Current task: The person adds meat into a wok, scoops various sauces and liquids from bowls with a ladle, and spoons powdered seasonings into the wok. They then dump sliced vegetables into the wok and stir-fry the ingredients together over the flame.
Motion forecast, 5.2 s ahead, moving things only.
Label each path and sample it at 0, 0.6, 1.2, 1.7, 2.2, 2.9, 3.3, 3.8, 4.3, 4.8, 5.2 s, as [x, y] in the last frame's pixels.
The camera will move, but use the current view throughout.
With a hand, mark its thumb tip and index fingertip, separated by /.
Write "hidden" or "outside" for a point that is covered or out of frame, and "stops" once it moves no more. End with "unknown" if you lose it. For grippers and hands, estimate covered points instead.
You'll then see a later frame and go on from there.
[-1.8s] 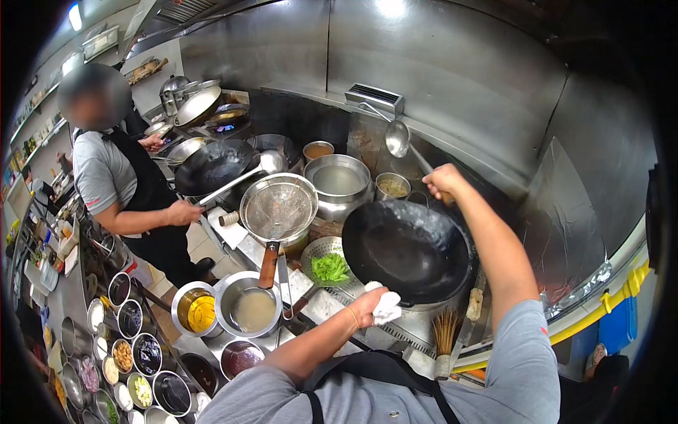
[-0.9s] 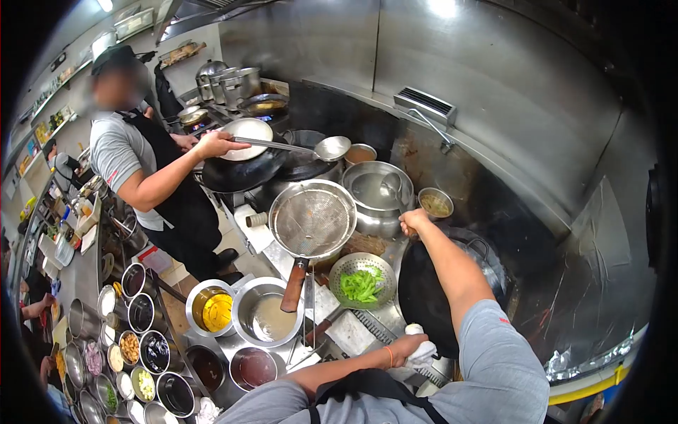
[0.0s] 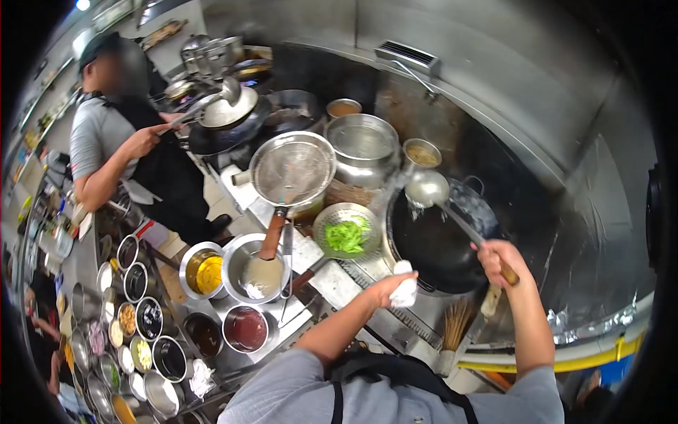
black wok: [441, 238] [441, 238] [441, 238] [449, 240] [428, 235] [466, 259] [452, 250] [444, 236] stops
long steel ladle: [440, 202] [486, 191] [496, 265] [522, 259] [517, 274] [503, 290] [496, 287] [519, 256] [521, 257] [491, 248] [273, 211]
white cloth: [404, 288] [382, 354] [347, 337] [419, 298] [370, 280] [388, 299] [378, 282] [415, 299] [422, 291] [345, 275] [341, 283]
left hand: [415, 272]/[415, 281] [377, 344]/[383, 345] [346, 322]/[359, 330] [424, 281]/[430, 285] [377, 269]/[374, 274] [392, 309]/[392, 280] [389, 286]/[387, 265] [421, 285]/[422, 288] [431, 278]/[431, 283] [358, 281]/[337, 270] [322, 332]/[313, 318]
right hand: [484, 242]/[478, 246] [505, 266]/[504, 262] [495, 308]/[494, 305] [506, 342]/[508, 331] [503, 348]/[504, 340] [464, 383]/[484, 368] [465, 375]/[482, 360] [488, 363]/[502, 345] [495, 364]/[499, 347] [478, 352]/[491, 331] [335, 363]/[338, 327]

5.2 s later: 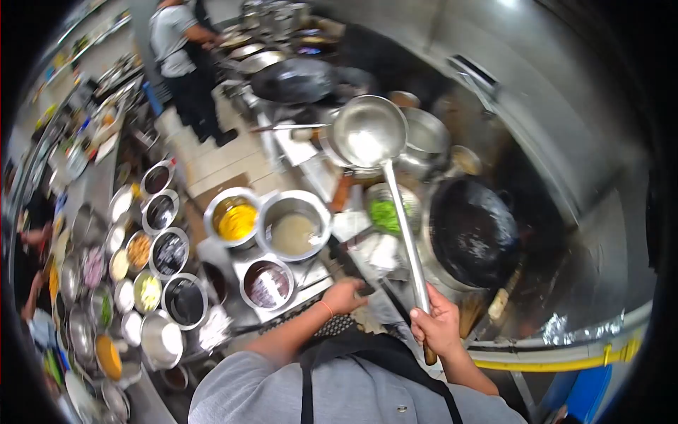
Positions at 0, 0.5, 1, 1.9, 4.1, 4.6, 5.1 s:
long steel ladle: [386, 162] [226, 222] [224, 226] [521, 230] [133, 286] [118, 234] [132, 208]
left hand: [366, 294]/[358, 280] [245, 335]/[246, 322] [247, 338]/[246, 327] [336, 372]/[330, 358] outside outside outside
right hand: [412, 311]/[416, 279] [258, 264]/[258, 254] [257, 260]/[259, 262] [507, 306]/[514, 288] [231, 378]/[228, 349] [168, 283]/[171, 284] [158, 234]/[161, 238]

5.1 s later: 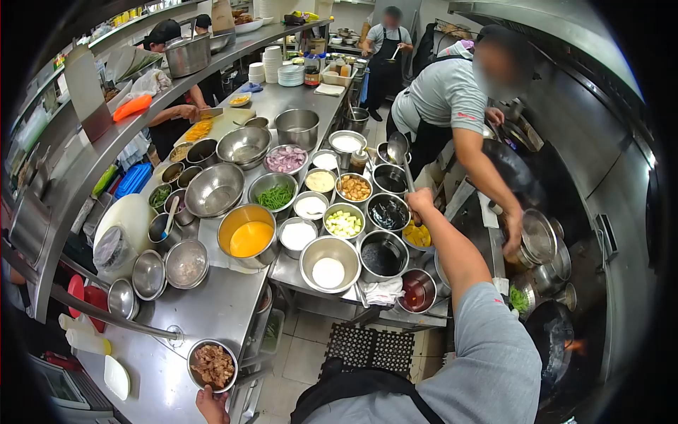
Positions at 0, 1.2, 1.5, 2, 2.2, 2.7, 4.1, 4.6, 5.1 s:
long steel ladle: [404, 161] [569, 353] [571, 377] [561, 391] [563, 387] [561, 384] [469, 256] [460, 272] [532, 276]
small steel meat bowl: [212, 366] [524, 342] [551, 356] [561, 357] [561, 354] [563, 352] [202, 335] stops
left hand: [207, 385]/[211, 387] [509, 331]/[504, 333] [545, 348]/[542, 347] [553, 348]/[551, 345] [554, 345]/[551, 343] [558, 342]/[553, 341] [301, 321]/[306, 332] [349, 273]/[343, 282] [458, 335]/[453, 331]
right hand: [409, 196]/[409, 200] outside/[539, 420] outside outside outside outside [458, 287]/[458, 288] [453, 297]/[452, 299] [528, 340]/[521, 333]

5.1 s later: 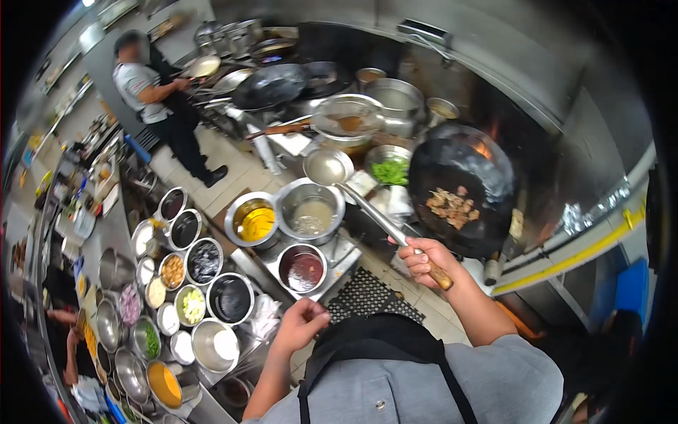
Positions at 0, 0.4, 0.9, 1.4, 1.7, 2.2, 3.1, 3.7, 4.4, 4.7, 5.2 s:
black wok: [462, 191] [462, 191] [461, 200] [460, 190] [460, 190] [460, 190] [460, 190] [460, 190] [464, 191] [472, 162] [473, 161]
long steel ladle: [341, 183] [479, 198] [513, 189] [451, 172] [241, 214] [176, 238] [166, 233] [267, 190] [505, 173] [505, 167] [483, 150]
left hand: [326, 315]/[320, 315] [455, 293]/[453, 280] [471, 260]/[464, 255] [429, 280]/[422, 261] [320, 330]/[311, 313] [240, 341]/[234, 326] [252, 342]/[248, 327] [346, 324]/[346, 302] [476, 236]/[466, 238] [474, 197]/[466, 199] [474, 192]/[466, 194]
right hand: [410, 239]/[395, 240] [502, 272]/[502, 253] [512, 277]/[522, 257] [475, 272]/[475, 251] [327, 273]/[316, 261] [222, 271]/[218, 260] [210, 270]/[208, 264] [371, 259]/[350, 254] [514, 251]/[518, 231] [508, 217]/[510, 207] [500, 202]/[503, 189]

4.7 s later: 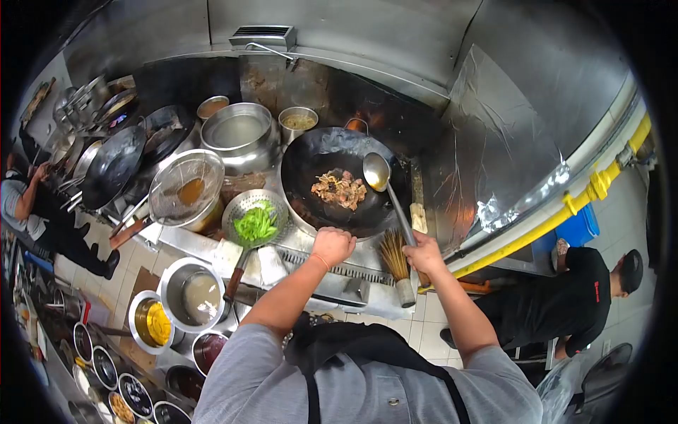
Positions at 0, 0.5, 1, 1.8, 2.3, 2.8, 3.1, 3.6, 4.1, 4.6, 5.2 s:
long steel ladle: [386, 184] [352, 169] [355, 183] [369, 172] [357, 191] [378, 191] [245, 258] [131, 418] [136, 416] [130, 414] [127, 413]
left hand: [355, 238]/[345, 242] [353, 228]/[345, 233] [353, 227]/[344, 231] [308, 294]/[282, 272] [285, 326]/[263, 310] [292, 402]/[269, 391] outside/[249, 414] outside outside outside outside
right hand: [404, 247]/[405, 230] [390, 229]/[389, 209] [405, 242]/[400, 220] [394, 213]/[390, 205] [414, 245]/[404, 224] [407, 257]/[402, 241] [343, 351]/[332, 326] outside/[185, 422] outside outside outside

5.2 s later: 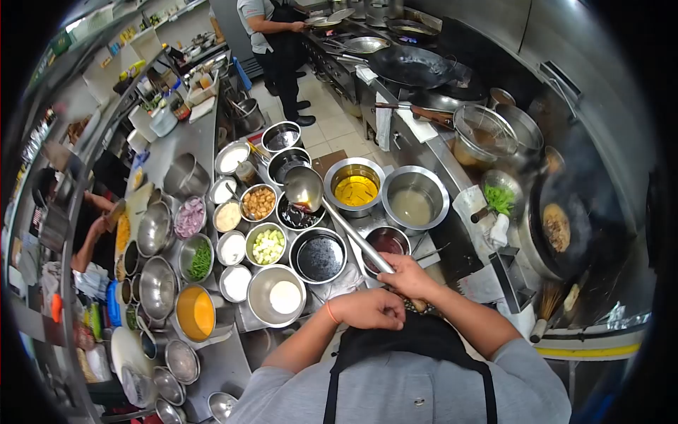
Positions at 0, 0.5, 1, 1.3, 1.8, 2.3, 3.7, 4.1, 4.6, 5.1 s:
long steel ladle: [320, 199] [359, 196] [588, 234] [578, 240] [575, 236] [582, 233] [338, 259] [336, 254] [352, 256] [368, 259]
left hand: [399, 322]/[401, 316] [449, 347]/[453, 339] [469, 340]/[470, 335] [453, 338]/[453, 333] [422, 332]/[419, 330] [375, 342]/[369, 341] [333, 362]/[333, 364] [332, 363]/[332, 365] [332, 369]/[333, 373] [332, 353]/[335, 354]
right hand: [379, 275]/[371, 261] [437, 271]/[420, 266] [576, 290]/[577, 281] [565, 285]/[566, 279] [564, 281]/[565, 274] [561, 292]/[564, 283] [426, 324]/[414, 299] [430, 328]/[418, 301] unknown

